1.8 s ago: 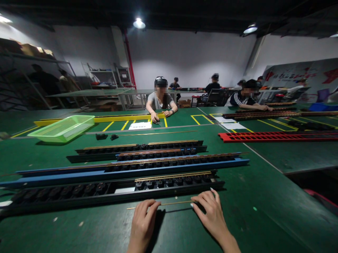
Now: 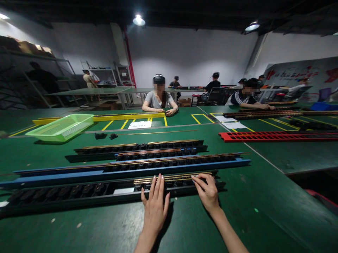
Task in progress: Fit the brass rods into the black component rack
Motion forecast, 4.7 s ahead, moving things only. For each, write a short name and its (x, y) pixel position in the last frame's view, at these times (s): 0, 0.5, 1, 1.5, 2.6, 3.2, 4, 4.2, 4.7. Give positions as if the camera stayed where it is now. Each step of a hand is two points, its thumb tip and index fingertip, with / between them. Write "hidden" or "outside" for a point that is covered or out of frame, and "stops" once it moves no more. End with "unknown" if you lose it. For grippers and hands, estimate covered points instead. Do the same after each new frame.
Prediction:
left hand: (166, 193)/(165, 178) (165, 193)/(165, 178) (165, 193)/(165, 178) (165, 193)/(165, 178) (165, 194)/(164, 179) (165, 194)/(164, 178) (175, 192)/(175, 175) stops
right hand: (198, 181)/(192, 177) (197, 180)/(192, 176) (198, 180)/(192, 175) (198, 181)/(192, 175) (199, 183)/(192, 176) (191, 184)/(192, 169) (171, 189)/(173, 172) (172, 188)/(173, 172) (178, 185)/(180, 170)

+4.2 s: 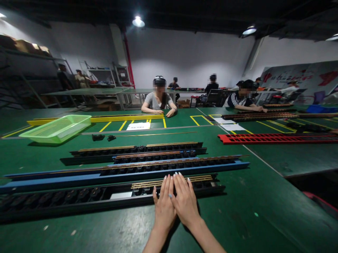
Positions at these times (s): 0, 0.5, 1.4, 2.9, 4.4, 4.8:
right hand: (171, 193)/(172, 176) (177, 190)/(179, 174) (185, 186)/(185, 173) (197, 182)/(202, 170) (187, 186)/(192, 172) (181, 190)/(184, 174)

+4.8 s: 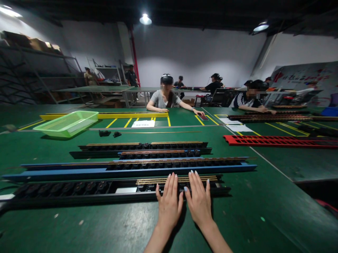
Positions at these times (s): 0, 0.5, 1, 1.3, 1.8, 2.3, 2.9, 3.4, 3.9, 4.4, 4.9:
left hand: (179, 191)/(179, 176) (178, 192)/(179, 176) (177, 193)/(179, 177) (176, 190)/(173, 174) (169, 189)/(167, 175) (166, 188)/(164, 174) (164, 187)/(161, 173) (161, 187)/(158, 173) (158, 186)/(156, 173) (153, 185)/(150, 172) (148, 183)/(145, 172)

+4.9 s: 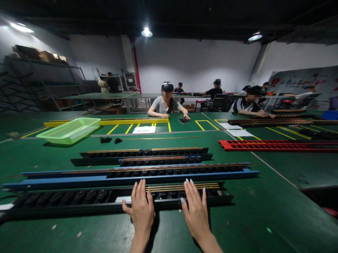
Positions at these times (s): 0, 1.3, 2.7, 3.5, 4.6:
left hand: (148, 191)/(145, 179) (155, 194)/(154, 180) (170, 199)/(168, 184) (178, 201)/(178, 186) (179, 203)/(182, 187)

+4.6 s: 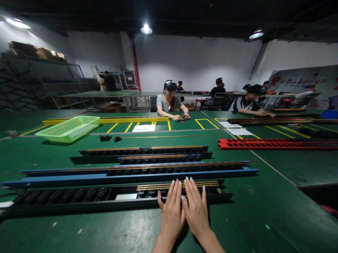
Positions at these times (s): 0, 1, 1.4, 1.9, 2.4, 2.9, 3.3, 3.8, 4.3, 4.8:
left hand: (179, 201)/(182, 184) (188, 203)/(186, 186) (185, 202)/(187, 185) stops
right hand: (183, 198)/(184, 181) (185, 196)/(188, 180) (190, 194)/(193, 179) (193, 192)/(197, 177) (196, 190)/(199, 176) (199, 189)/(203, 175) (203, 188)/(207, 174) (207, 187)/(210, 175) (200, 189)/(203, 174) (193, 192)/(196, 176)

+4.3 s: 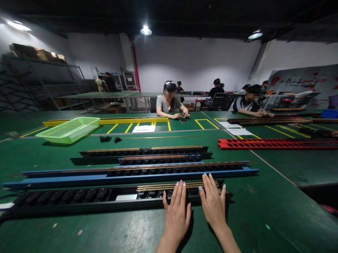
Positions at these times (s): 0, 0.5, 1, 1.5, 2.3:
left hand: (185, 202)/(187, 186) (184, 202)/(186, 186) (184, 203)/(187, 186) (183, 204)/(185, 186) (179, 200)/(178, 183)
right hand: (200, 189)/(203, 175) (193, 193)/(196, 176) (189, 195)/(191, 178) (185, 198)/(188, 180) (183, 200)/(186, 181)

